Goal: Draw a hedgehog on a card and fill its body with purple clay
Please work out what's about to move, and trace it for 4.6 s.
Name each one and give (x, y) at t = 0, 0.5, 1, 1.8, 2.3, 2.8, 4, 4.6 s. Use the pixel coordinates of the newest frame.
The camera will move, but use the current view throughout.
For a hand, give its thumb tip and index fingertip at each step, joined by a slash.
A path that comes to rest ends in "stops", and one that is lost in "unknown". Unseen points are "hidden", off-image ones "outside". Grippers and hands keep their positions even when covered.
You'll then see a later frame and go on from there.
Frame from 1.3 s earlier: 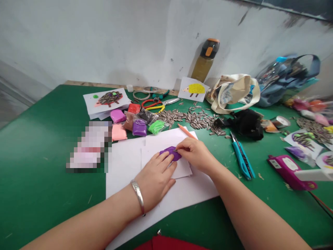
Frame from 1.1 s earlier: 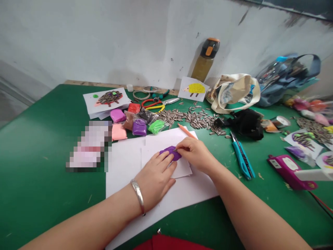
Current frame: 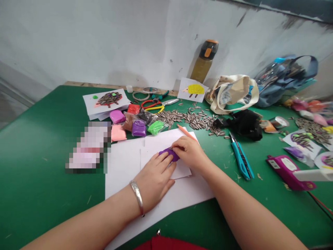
left hand: (174, 179)/(177, 164) (174, 179)/(177, 165) (174, 179)/(177, 165) (174, 181)/(178, 167) (175, 182)/(181, 166) (167, 164)/(166, 151) (167, 166)/(170, 154) (167, 167)/(169, 154)
right hand: (177, 147)/(171, 150) (177, 146)/(172, 150) (176, 145)/(171, 149) (182, 148)/(177, 149) (183, 147)/(177, 150) (182, 147)/(178, 151) (180, 146)/(175, 151) (178, 145)/(173, 149)

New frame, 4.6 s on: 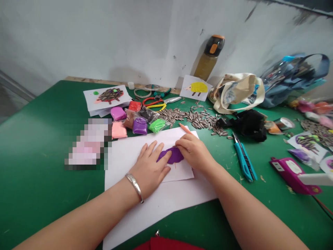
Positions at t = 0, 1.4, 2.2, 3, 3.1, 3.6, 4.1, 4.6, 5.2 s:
right hand: (179, 143)/(174, 148) (183, 145)/(178, 150) (181, 146)/(177, 152) (177, 149)/(173, 153) (178, 148)/(174, 153) (177, 148)/(173, 152) (181, 148)/(178, 151) (179, 148)/(175, 153) (178, 150)/(174, 154)

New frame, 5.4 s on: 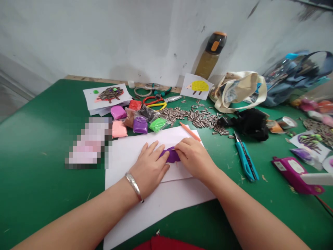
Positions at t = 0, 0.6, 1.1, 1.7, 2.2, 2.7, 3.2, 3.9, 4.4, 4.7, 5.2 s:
small thin sculpting stick: (174, 149) (177, 144) (170, 146) (168, 147) (170, 146) (177, 142) (180, 146) (183, 147) (184, 147) (185, 149) (185, 151)
right hand: (180, 148)/(175, 152) (183, 141)/(178, 146) (175, 142)/(171, 146) (174, 143)/(168, 148) (174, 143)/(170, 148) (184, 140)/(178, 146) (184, 146)/(179, 148) (187, 148)/(183, 150) (188, 149)/(184, 152) (189, 150)/(186, 154) (189, 152)/(191, 157)

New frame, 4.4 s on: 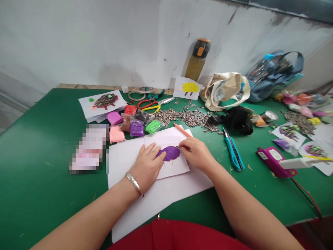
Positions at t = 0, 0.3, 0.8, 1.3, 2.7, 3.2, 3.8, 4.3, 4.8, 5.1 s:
small thin sculpting stick: (178, 147) (180, 148) (180, 150) (180, 148) (180, 154) (180, 154) (181, 151) (179, 153) (177, 157) (176, 157)
right hand: (182, 147)/(178, 150) (184, 149)/(181, 153) (183, 150)/(185, 155) (184, 149)/(187, 155) (185, 152)/(181, 156) (184, 150)/(181, 155) (186, 150)/(182, 153) (183, 150)/(179, 155) (181, 154)/(178, 158) (179, 154)/(178, 159)

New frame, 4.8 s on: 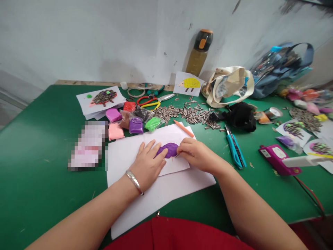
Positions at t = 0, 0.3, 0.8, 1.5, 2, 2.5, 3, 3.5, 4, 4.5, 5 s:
small thin sculpting stick: (177, 154) (175, 154) (174, 155) (173, 155) (171, 158) (171, 158) (174, 157) (175, 157) (174, 156) (176, 152) (175, 150)
right hand: (181, 151)/(178, 156) (179, 151)/(178, 156) (176, 154)/(177, 159) (176, 155)/(175, 159) (175, 159)/(172, 161) (175, 158)/(174, 161) (177, 156)/(177, 161) (178, 155)/(178, 160) (177, 156)/(177, 160) (178, 152)/(177, 156) (179, 150)/(176, 154)

